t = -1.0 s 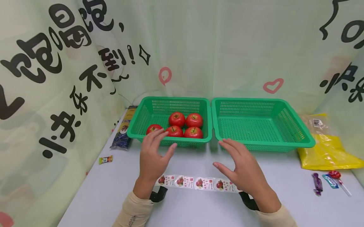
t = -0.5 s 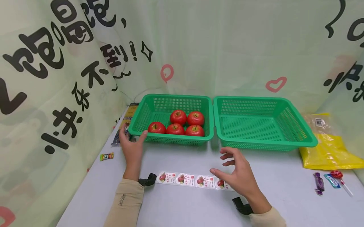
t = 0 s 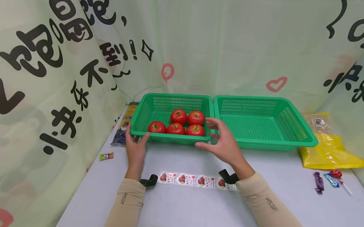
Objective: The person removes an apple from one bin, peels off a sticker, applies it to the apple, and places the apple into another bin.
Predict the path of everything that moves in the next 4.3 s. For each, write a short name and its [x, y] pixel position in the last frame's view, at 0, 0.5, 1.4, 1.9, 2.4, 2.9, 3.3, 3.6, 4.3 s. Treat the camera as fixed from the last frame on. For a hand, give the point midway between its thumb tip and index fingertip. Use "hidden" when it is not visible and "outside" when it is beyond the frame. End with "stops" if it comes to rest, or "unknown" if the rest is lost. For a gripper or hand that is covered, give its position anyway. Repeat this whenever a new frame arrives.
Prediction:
red apple: [196, 132] [193, 131] [191, 129] [190, 124] [194, 124] [208, 146] [207, 158] [207, 156] [204, 156]
left hand: [145, 127] [144, 127] [145, 128] [145, 128] [145, 128] [145, 127] [145, 128] [146, 128] [141, 135]
right hand: [205, 131] [193, 125] [193, 127] [192, 123] [196, 122] [209, 143] [209, 155] [209, 153] [207, 151]

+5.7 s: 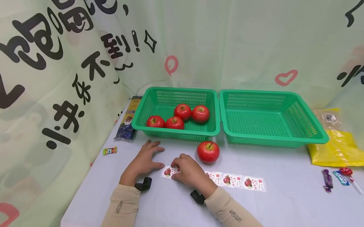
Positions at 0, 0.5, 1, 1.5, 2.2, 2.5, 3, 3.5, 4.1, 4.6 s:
white fruit sticker: [170, 172] [170, 172] [170, 172] [170, 172] [170, 172] [170, 172] [169, 173] [180, 173] [205, 166] [208, 161]
right hand: [177, 171] [179, 170] [179, 171] [179, 172] [178, 171] [178, 172] [178, 172] [184, 168] [213, 162] [217, 162]

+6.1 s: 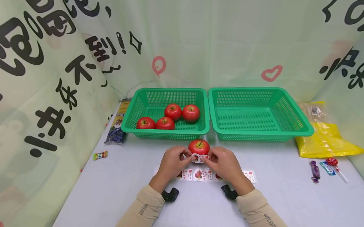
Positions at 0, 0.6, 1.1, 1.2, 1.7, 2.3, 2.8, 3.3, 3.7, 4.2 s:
red apple: [199, 150] [199, 151] [198, 154] [198, 154] [197, 155] [196, 156] [197, 157] [196, 157] [197, 158] [199, 156]
white fruit sticker: [200, 158] [201, 159] [197, 163] [197, 163] [197, 164] [197, 165] [197, 165] [197, 165] [198, 166] [200, 165]
left hand: [197, 156] [198, 148] [197, 152] [197, 152] [199, 152] [198, 157] [197, 158] [197, 158] [197, 157] [199, 156]
right hand: [211, 159] [207, 150] [206, 155] [207, 154] [205, 155] [205, 158] [205, 160] [204, 161] [205, 160] [203, 155]

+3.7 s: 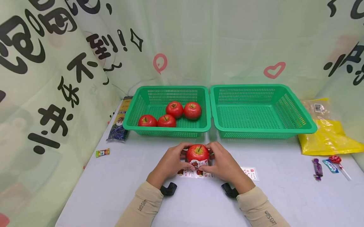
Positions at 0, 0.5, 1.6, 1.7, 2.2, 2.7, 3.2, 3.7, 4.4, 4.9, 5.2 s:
red apple: [198, 156] [201, 154] [249, 134] [252, 122] [235, 92] [226, 101] [226, 104] [227, 105] [225, 109] stops
white fruit sticker: [199, 163] [201, 162] [244, 139] [247, 128] [230, 96] [224, 106] [224, 110] stops
left hand: [199, 155] [201, 154] [227, 121] [226, 121] [227, 121] [227, 122] [226, 121] [227, 120] [227, 121] [219, 129] [164, 132]
right hand: [206, 158] [204, 153] [249, 128] [250, 117] [234, 88] [226, 100] [225, 104] [226, 103] [227, 97] [221, 105] [215, 131]

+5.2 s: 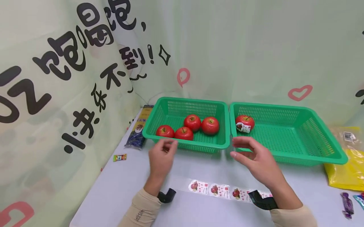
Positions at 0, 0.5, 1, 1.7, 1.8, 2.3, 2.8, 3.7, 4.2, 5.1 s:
red apple: [210, 125] [210, 125] [210, 125] [209, 124] [210, 124] [210, 126] [207, 120] [214, 129] [233, 161] [225, 168]
left hand: [182, 142] [153, 129] [156, 129] [156, 130] [157, 130] [156, 131] [157, 131] [156, 131] [156, 131] [181, 154]
right hand: [235, 145] [225, 159] [222, 144] [207, 123] [208, 122] [210, 124] [206, 120] [215, 129] [233, 158] [227, 163]

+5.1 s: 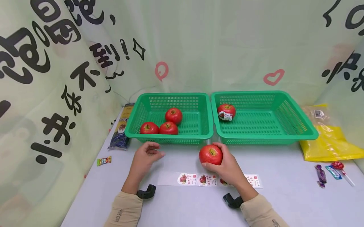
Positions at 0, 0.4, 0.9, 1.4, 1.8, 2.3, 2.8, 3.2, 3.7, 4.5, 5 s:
white fruit sticker: [187, 179] [187, 179] [187, 179] [187, 179] [187, 179] [185, 182] [186, 183] [187, 182] [189, 181] [199, 178] [206, 177]
left hand: [166, 149] [177, 162] [177, 164] unknown
right hand: [212, 151] [211, 151] [208, 151] [212, 154] [189, 182] [188, 179] [190, 179] [191, 179] [192, 178] [202, 175] [208, 173]

